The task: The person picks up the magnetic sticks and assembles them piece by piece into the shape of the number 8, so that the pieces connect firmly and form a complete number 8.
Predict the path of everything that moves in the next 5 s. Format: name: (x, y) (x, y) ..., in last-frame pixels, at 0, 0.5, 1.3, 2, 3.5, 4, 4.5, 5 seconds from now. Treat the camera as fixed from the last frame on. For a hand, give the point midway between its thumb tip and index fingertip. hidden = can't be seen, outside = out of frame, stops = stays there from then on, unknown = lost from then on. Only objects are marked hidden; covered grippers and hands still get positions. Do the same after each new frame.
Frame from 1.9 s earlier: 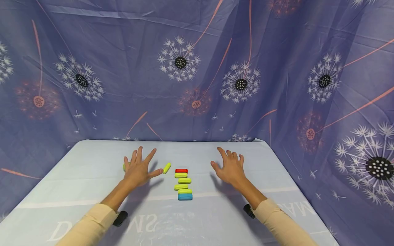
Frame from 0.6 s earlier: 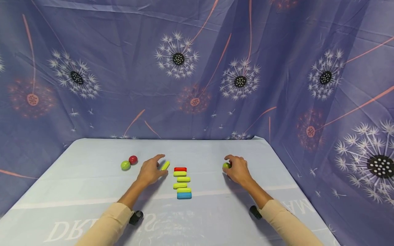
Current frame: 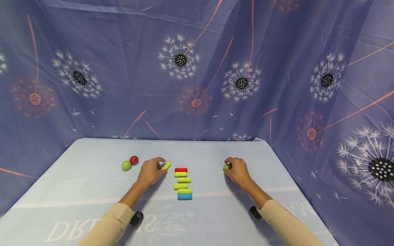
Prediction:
yellow-green magnetic stick: (166, 166) (166, 165) (171, 164) (175, 162) (180, 162) stops
green magnetic ball: (227, 167) (227, 167) (210, 165) (197, 163) (189, 161) stops
left hand: (164, 168) (163, 169) (168, 166) (171, 163) (176, 164) (176, 162) (163, 157) (141, 152)
right hand: (225, 168) (225, 168) (209, 165) (195, 163) (187, 161) stops

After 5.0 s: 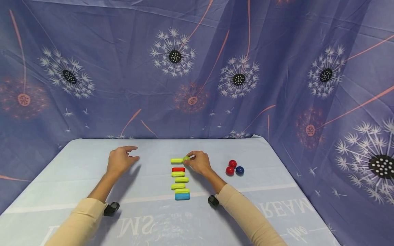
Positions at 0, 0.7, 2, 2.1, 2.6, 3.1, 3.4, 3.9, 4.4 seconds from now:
red magnetic ball: (130, 161) (130, 160) (158, 156) (161, 157) (165, 161) (167, 161) (166, 161) (167, 159) (168, 157)
left hand: (136, 153) (130, 160) (158, 156) (160, 157) (165, 163) (166, 162) (165, 160) (165, 157) (165, 156)

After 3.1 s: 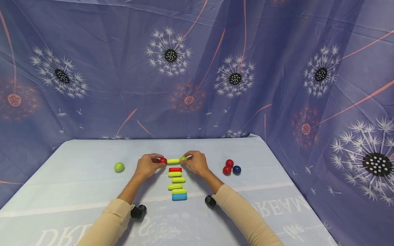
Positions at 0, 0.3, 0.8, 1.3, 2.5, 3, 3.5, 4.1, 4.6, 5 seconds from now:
red magnetic stick: (175, 169) (175, 169) (175, 169) (175, 169) (172, 171) (171, 171) (171, 171) (167, 167) stops
yellow-green magnetic stick: (175, 174) (175, 174) (175, 174) (175, 174) (175, 174) (174, 180) (172, 184) stops
yellow-green magnetic stick: (179, 180) (179, 180) (179, 180) (179, 180) (179, 180) (179, 183) (179, 188) stops
right hand: (181, 161) (181, 161) (182, 157) (182, 156) (172, 172) (171, 174) (170, 174) (165, 168) stops

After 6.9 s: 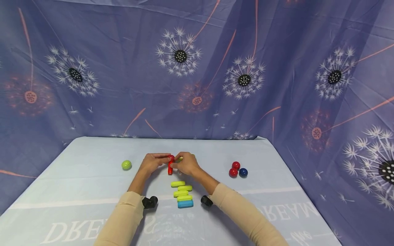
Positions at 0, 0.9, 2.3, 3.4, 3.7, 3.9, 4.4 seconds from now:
left hand: (169, 158) (169, 158) (166, 157) (126, 164) (126, 165) (127, 165) (131, 167)

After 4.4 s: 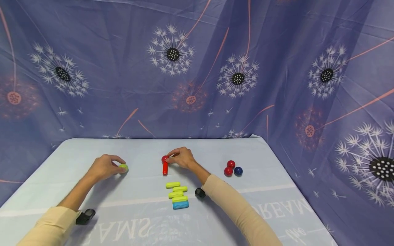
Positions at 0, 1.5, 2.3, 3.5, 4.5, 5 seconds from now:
green magnetic ball: (124, 168) (162, 179) (162, 178) stops
left hand: (123, 169) (162, 181) (163, 180) (163, 179) (163, 176) (163, 176)
right hand: (166, 160) (166, 160) (165, 159) (172, 162) (170, 186) (170, 187)

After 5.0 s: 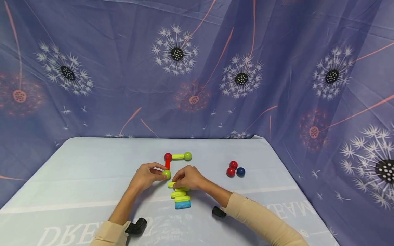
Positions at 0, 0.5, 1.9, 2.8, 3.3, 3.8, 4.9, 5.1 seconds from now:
yellow-green magnetic stick: (174, 184) (175, 181) (176, 175) stops
red magnetic ball: (231, 172) (231, 172) (231, 172) hidden hidden (230, 172) (220, 169) (212, 169)
right hand: (172, 187) (174, 184) (175, 175) (211, 165) (226, 168) (229, 172) (219, 171) (211, 171)

